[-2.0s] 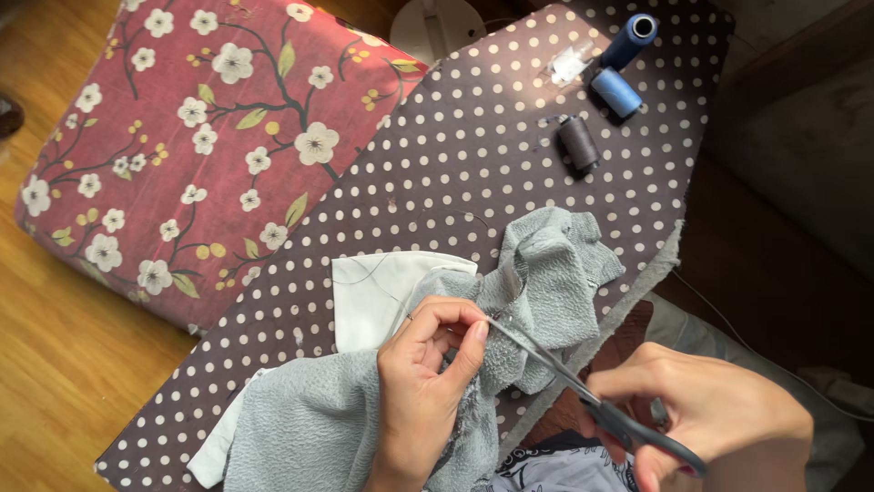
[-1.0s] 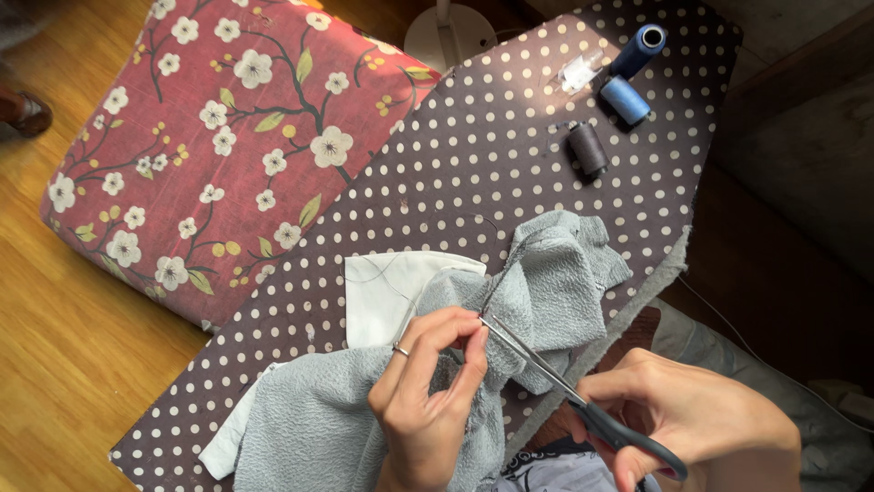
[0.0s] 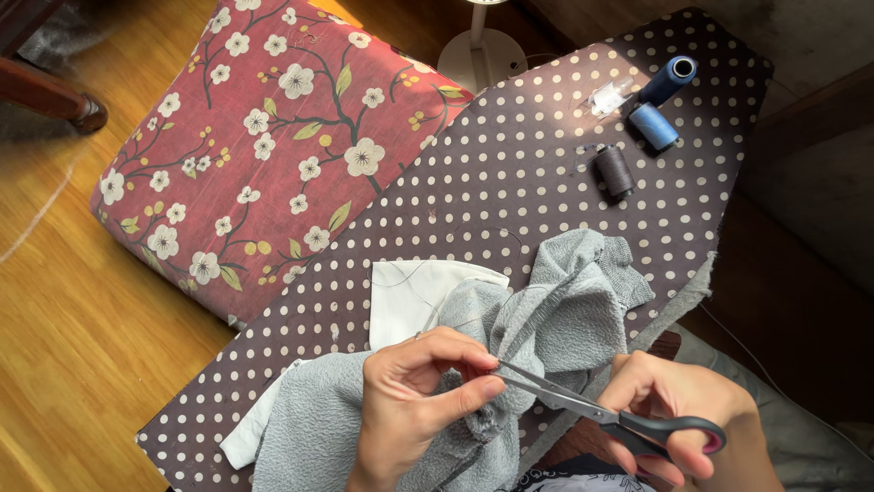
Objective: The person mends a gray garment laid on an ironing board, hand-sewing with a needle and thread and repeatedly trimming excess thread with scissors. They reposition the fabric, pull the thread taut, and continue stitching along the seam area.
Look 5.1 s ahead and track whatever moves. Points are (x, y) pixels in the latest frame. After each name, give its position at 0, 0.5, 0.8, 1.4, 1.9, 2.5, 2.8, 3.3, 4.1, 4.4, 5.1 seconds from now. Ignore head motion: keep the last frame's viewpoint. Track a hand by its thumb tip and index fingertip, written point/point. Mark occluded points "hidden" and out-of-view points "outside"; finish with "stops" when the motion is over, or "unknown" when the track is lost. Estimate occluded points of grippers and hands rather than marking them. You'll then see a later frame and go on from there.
black and pink handled scissors: (598, 413) (588, 421) (580, 411) (544, 399) (539, 387) (653, 338) (629, 338) (606, 339) (651, 327) (573, 302) (598, 322)
gray textured garment: (471, 369) (470, 377) (463, 377) (464, 380) (465, 380) (458, 378) (460, 376) (464, 378) (459, 384) (450, 386) (442, 395)
left hand: (495, 385)/(489, 358) (504, 404)/(504, 377) (513, 404)/(517, 381) (522, 393)/(519, 376) (515, 385)/(514, 371) (508, 378)/(495, 355) (507, 383)/(495, 361) (505, 391)/(485, 362) (486, 396)/(466, 379) (492, 404)/(473, 386) (464, 368)/(459, 369)
right hand: (697, 476)/(639, 464) (694, 464)/(616, 464) (692, 423)/(608, 454) (638, 473)/(546, 452) (644, 431)/(547, 453) (557, 367)/(576, 317) (540, 371)/(556, 331) (532, 378)/(544, 337) (554, 367)/(572, 321) (513, 358)/(523, 323) (527, 379)/(541, 340)

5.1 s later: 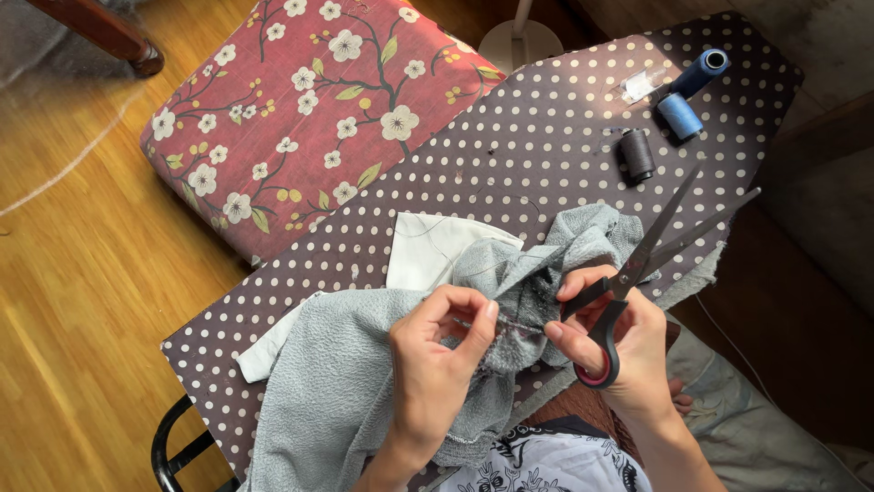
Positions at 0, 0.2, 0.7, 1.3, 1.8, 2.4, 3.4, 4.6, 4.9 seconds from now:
black and pink handled scissors: (624, 282) (626, 288) (632, 291) (625, 293) (644, 301) (683, 307) (520, 347) (712, 357) (649, 394)
gray textured garment: (467, 333) (472, 330) (475, 327) (475, 331) (470, 335) (438, 359) (407, 387) (415, 373) (416, 372)
left hand: (491, 309)/(486, 311) (510, 323)/(496, 306) (519, 335)/(518, 327) (464, 315)/(476, 319) (489, 376)/(476, 353) (446, 411)/(432, 396) (435, 422)/(403, 391) (476, 417)/(460, 407) (474, 409)/(455, 403)
right hand: (549, 330)/(566, 295) (549, 331)/(566, 296) (554, 338)/(570, 299) (551, 339)/(566, 301) (565, 341)/(583, 309) (583, 322)/(604, 291) (480, 409)/(479, 374) (600, 398)/(609, 352) (550, 425)/(563, 388)

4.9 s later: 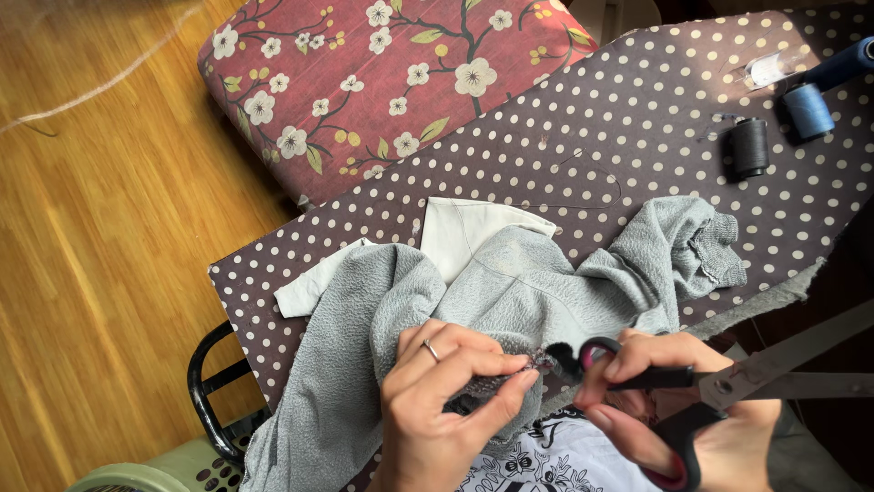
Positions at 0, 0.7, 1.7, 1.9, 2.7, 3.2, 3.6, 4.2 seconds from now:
black and pink handled scissors: (720, 388) (645, 375) (651, 303) (712, 348) (633, 376) (641, 374) (583, 412) (619, 377)
left hand: (527, 374)/(511, 364) (533, 386)/(524, 367) (535, 400)/(529, 378) (535, 395)/(529, 375) (536, 393)/(529, 375) (529, 388)/(526, 368) (515, 369)/(513, 359) (514, 394)/(513, 388)
right hand: (598, 403)/(620, 368) (553, 381)/(579, 334) (580, 371)/(582, 320) (587, 384)/(612, 342) (555, 383)/(572, 347) (562, 383)/(586, 340) outside/(569, 467) (535, 397)/(556, 353)

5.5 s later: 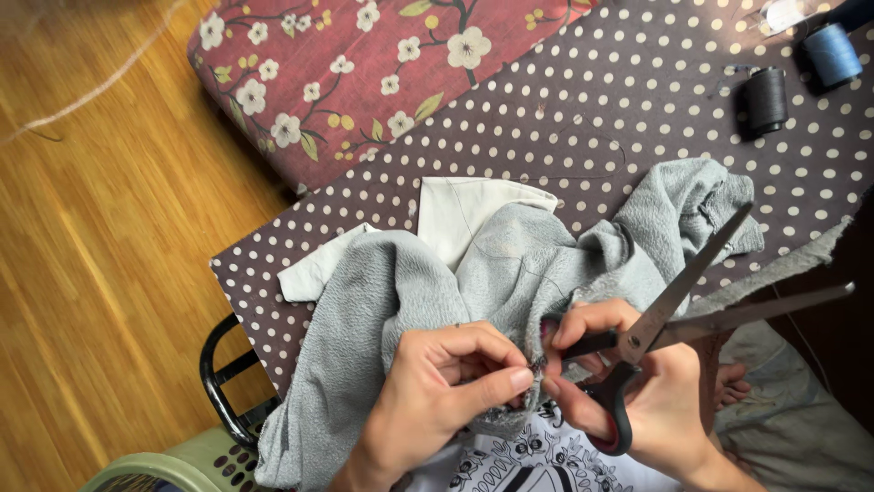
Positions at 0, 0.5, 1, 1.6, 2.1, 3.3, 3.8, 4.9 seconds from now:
black and pink handled scissors: (632, 343) (568, 437) (568, 424) (560, 425) (538, 413) (636, 339) (642, 322) (666, 154)
left hand: (522, 378)/(524, 374) (484, 350)/(490, 350) (484, 346)/(487, 341) (479, 336)/(479, 331) (492, 333)/(492, 336) (513, 357)/(510, 354) (511, 352)/(508, 350) (520, 322)/(506, 300)
right hand: (552, 385)/(564, 338) (570, 467)/(553, 468) (564, 433)/(558, 439) (557, 453)/(551, 455) (532, 448)/(525, 435) (537, 372)/(559, 325) (555, 361)/(572, 319) (587, 229)/(597, 184)

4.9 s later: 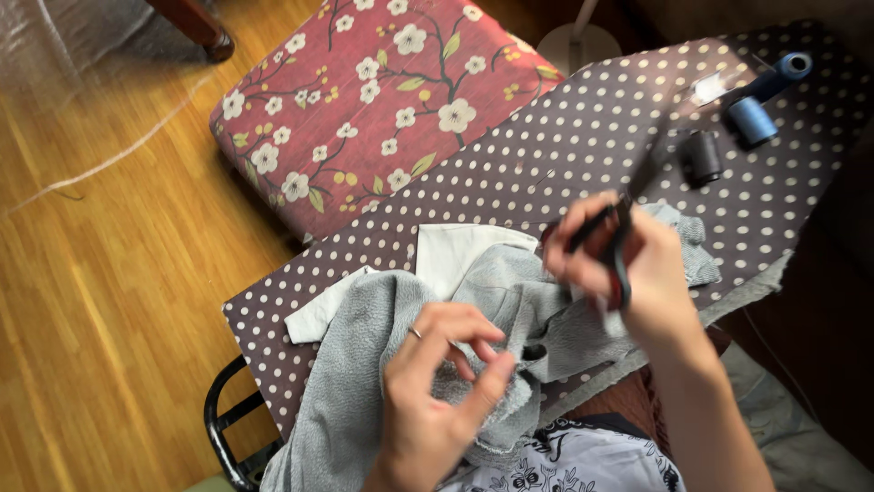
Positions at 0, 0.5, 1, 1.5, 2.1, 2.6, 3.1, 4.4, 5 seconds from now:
black and pink handled scissors: (624, 206) (595, 182) (601, 361) (642, 372) (623, 356) (622, 338) (627, 310) (617, 308) (613, 297)
left hand: (507, 353)/(494, 332) (454, 330)/(449, 310) (519, 395)/(492, 375) (516, 378)/(502, 381) (521, 386)/(507, 386) (538, 397)/(526, 387) (545, 420)/(546, 401) (522, 393)/(515, 385) (521, 422)/(506, 397)
right hand: (564, 269)/(570, 231) (568, 181)/(585, 162) (548, 383)/(552, 339) (561, 406)/(574, 371) (555, 401)/(564, 357) (555, 396)/(563, 347) (556, 380)/(565, 343) (555, 383)/(560, 339) (552, 370)/(555, 330)

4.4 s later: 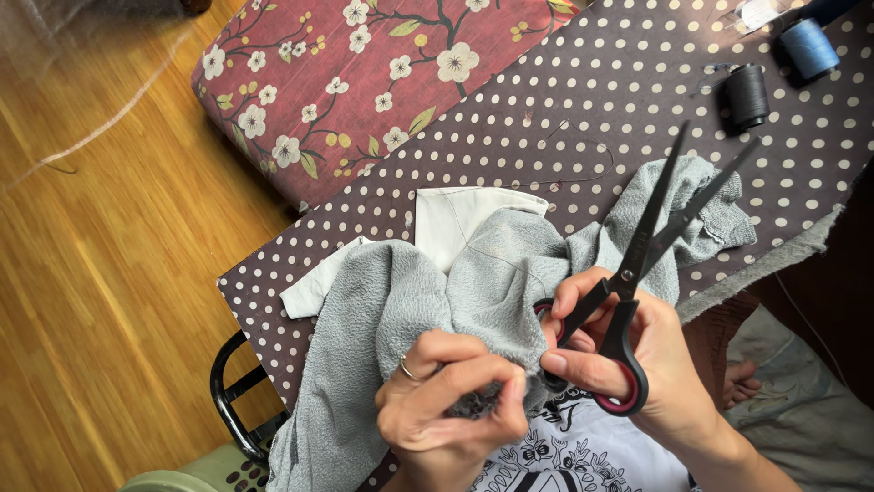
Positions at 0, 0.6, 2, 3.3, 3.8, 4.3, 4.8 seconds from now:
black and pink handled scissors: (625, 279) (621, 266) (637, 300) (624, 323) (638, 320) (595, 436) (599, 430)
left hand: (518, 375)/(508, 368) (515, 408)/(498, 382) (535, 381)/(522, 373) (498, 363)/(472, 332) (497, 368)/(517, 363) (489, 372)/(498, 347) (478, 365)/(490, 341)
right hand: (555, 361)/(562, 313) (552, 349)/(556, 303) (557, 367)/(566, 320) (536, 382)/(550, 339) (545, 377)/(558, 322) (609, 483)/(609, 485) (624, 481)/(598, 455)

